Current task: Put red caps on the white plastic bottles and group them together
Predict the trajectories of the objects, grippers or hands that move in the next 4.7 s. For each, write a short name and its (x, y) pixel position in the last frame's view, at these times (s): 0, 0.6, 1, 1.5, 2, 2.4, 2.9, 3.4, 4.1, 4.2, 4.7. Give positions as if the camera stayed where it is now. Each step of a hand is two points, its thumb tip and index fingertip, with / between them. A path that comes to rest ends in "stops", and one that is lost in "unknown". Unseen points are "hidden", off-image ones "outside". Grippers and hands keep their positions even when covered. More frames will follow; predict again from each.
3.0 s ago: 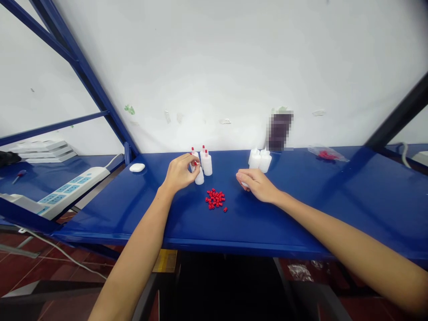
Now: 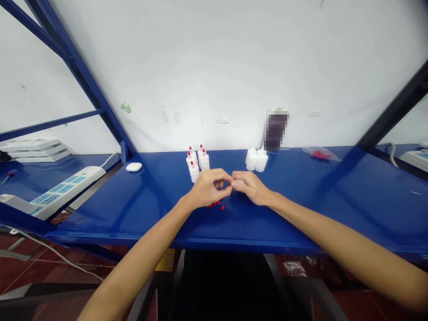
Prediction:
white plastic bottle: (238, 185) (238, 186) (192, 162) (189, 163) hidden hidden hidden hidden hidden hidden hidden
small red cap: (229, 183) (206, 165) (191, 154) (189, 157) hidden hidden hidden hidden hidden hidden hidden
left hand: (231, 187)/(234, 187) (236, 186)/(238, 186) (193, 157)/(192, 163) (195, 159)/(190, 160) (222, 183)/(219, 185) (221, 191)/(222, 192) (224, 190)/(224, 192) (219, 190)/(222, 191) (232, 175)/(234, 174) (234, 175)/(234, 174) (235, 183)/(239, 180)
right hand: (230, 182)/(238, 191) (230, 183)/(237, 192) (236, 168)/(241, 185) (234, 173)/(243, 182) (238, 171)/(241, 184) (242, 171)/(244, 182) (245, 163)/(243, 174) (239, 174)/(236, 173) (234, 181)/(235, 183) (233, 182)/(234, 183) (233, 178)/(233, 188)

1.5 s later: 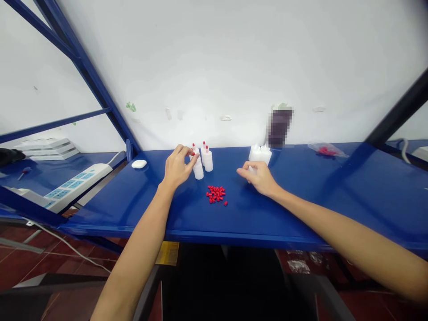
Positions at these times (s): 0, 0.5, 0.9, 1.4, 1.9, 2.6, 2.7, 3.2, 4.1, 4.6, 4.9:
white plastic bottle: (251, 173) (248, 179) (252, 178) (249, 176) (245, 177) (243, 175) (242, 177) (244, 182) (216, 172) (219, 171) (219, 171)
small red cap: hidden hidden hidden hidden hidden (236, 169) (234, 170) (235, 175) (216, 166) stops
left hand: (197, 155)/(193, 156) (224, 179)/(222, 180) (224, 186)/(224, 188) (226, 186)/(227, 188) (221, 185)/(225, 187) (234, 170)/(236, 170) (236, 170)/(237, 170) (237, 178)/(241, 175) (216, 171)/(214, 167) (229, 189)/(228, 189) (232, 185)/(230, 187)
right hand: (237, 168)/(246, 177) (240, 166)/(244, 179) (245, 166)/(246, 178) (247, 159)/(246, 170) (242, 170)/(238, 169) (237, 177)/(238, 179) (235, 178)/(237, 179) (236, 174)/(236, 184) (233, 174)/(235, 181) (237, 170)/(235, 178) (236, 169)/(235, 180)

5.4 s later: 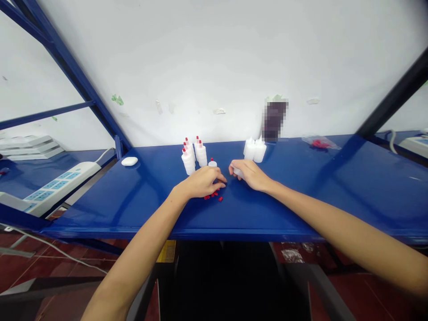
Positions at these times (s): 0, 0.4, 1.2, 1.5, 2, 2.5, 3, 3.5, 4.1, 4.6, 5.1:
white plastic bottle: (238, 173) (241, 173) (239, 176) (236, 177) (214, 156) (211, 160) (205, 162) hidden hidden hidden hidden
white plastic bottle: hidden hidden hidden hidden (238, 177) (234, 175) (236, 189) (234, 189) (241, 178) (239, 176) (236, 176)
small red cap: (221, 199) (221, 199) (221, 199) (221, 199) (221, 199) (221, 199) (220, 199) (220, 196) (227, 164) hidden hidden
left hand: (224, 185)/(226, 186) (226, 161)/(229, 159) (231, 167)/(232, 160) (230, 172)/(233, 165) (213, 156)/(215, 154) (210, 156)/(214, 155) (208, 161)/(212, 159) (219, 167)/(228, 165) (223, 170)/(226, 164) (225, 170)/(225, 176) (230, 163)/(236, 163)
right hand: (232, 161)/(232, 176) (234, 161)/(233, 174) (228, 162)/(232, 179) (228, 166)/(226, 168) (228, 164)/(225, 164) (224, 178)/(223, 175) (224, 202)/(222, 200) (221, 199)/(221, 198) (226, 163)/(227, 169) (229, 160)/(233, 177) (234, 163)/(231, 162)

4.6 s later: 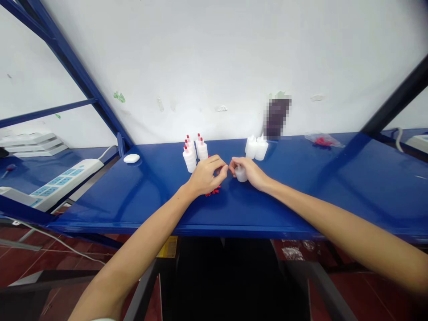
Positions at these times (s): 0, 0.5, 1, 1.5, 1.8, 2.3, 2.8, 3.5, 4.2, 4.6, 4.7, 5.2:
white plastic bottle: (241, 173) (237, 173) (237, 171) (239, 171) (237, 169) (210, 148) (203, 152) (206, 156) (201, 148) stops
white plastic bottle: hidden hidden hidden hidden (260, 149) (260, 149) (260, 149) (261, 146) (246, 165) (244, 165) (243, 164) (241, 166)
left hand: (227, 167)/(227, 173) (232, 160)/(238, 161) (236, 159)/(240, 165) (234, 165)/(236, 173) (237, 171)/(238, 170) (210, 151)/(210, 148) (208, 154)/(207, 152) (210, 158)/(207, 155) (222, 169)/(219, 172) (223, 172)/(221, 175) (225, 173)/(223, 175) (228, 174)/(228, 176)
right hand: (231, 157)/(235, 174) (236, 161)/(232, 159) (234, 158)/(234, 152) (233, 161)/(230, 150) (235, 167)/(227, 155) (269, 128)/(266, 122) (281, 115)/(279, 114) (266, 134)/(269, 124) (248, 154)/(245, 148) (242, 154)/(238, 161) (241, 155)/(237, 160) (236, 158)/(231, 156)

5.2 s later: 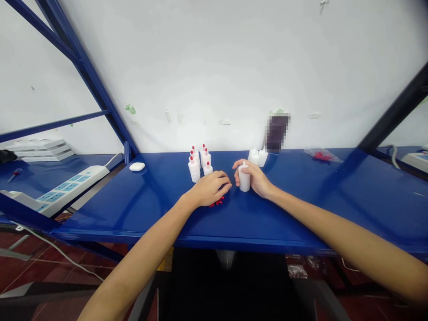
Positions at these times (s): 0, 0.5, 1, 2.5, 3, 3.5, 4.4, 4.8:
white plastic bottle: (245, 178) (246, 177) (244, 176) (241, 182) (216, 158) (207, 163) (208, 159) (208, 159)
white plastic bottle: hidden hidden hidden hidden (239, 180) hidden hidden (231, 184)
small red cap: hidden hidden (222, 192) (231, 178) (210, 157) (207, 155) stops
small red cap: hidden hidden hidden hidden hidden hidden (220, 192) (221, 182)
left hand: (231, 185)/(231, 187) (221, 183)/(219, 188) (224, 193)/(225, 194) (232, 179)/(237, 172) (213, 161)/(215, 155) (208, 160)/(208, 158) (211, 180)/(211, 186) (215, 193)/(217, 183)
right hand: (240, 170)/(235, 168) (236, 168)/(234, 170) (235, 171)/(235, 171) (230, 176)/(244, 188) (231, 171)/(237, 184) (227, 177)/(236, 187) (224, 196)/(221, 193) (222, 185)/(220, 187)

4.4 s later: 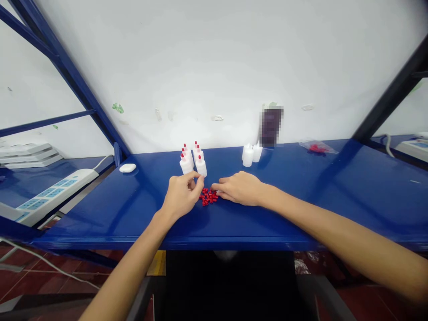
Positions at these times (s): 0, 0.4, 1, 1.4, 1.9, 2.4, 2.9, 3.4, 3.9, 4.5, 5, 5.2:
white plastic bottle: hidden (223, 181) (222, 187) (222, 191) (224, 190) (188, 153) hidden hidden hidden hidden hidden hidden
white plastic bottle: hidden hidden hidden hidden hidden (238, 174) (230, 179) (229, 181) (230, 179) (234, 179) stops
small red cap: (214, 190) (214, 180) (211, 186) (205, 173) (199, 158) (194, 147) hidden hidden hidden hidden hidden hidden
small red cap: hidden hidden hidden hidden hidden hidden hidden hidden (211, 189) (226, 175) hidden hidden
left hand: (203, 178)/(203, 184) (207, 191)/(209, 181) (211, 192)/(211, 190) (213, 195)/(219, 193) (217, 192)/(222, 191) (197, 151)/(197, 150) (214, 177)/(218, 175) (212, 186)/(210, 189) (212, 188)/(212, 190) (225, 177)/(228, 179) (227, 183)/(233, 180) (226, 184)/(235, 179)
right hand: (217, 194)/(215, 191) (214, 183)/(213, 185) (211, 187)/(216, 195) (210, 193)/(222, 199) (212, 191)/(218, 199) (222, 175)/(229, 182) (227, 174)/(221, 172) (221, 177)/(218, 179) (224, 170)/(219, 177) (226, 171)/(232, 181) (223, 181)/(223, 186) (222, 180)/(229, 190)

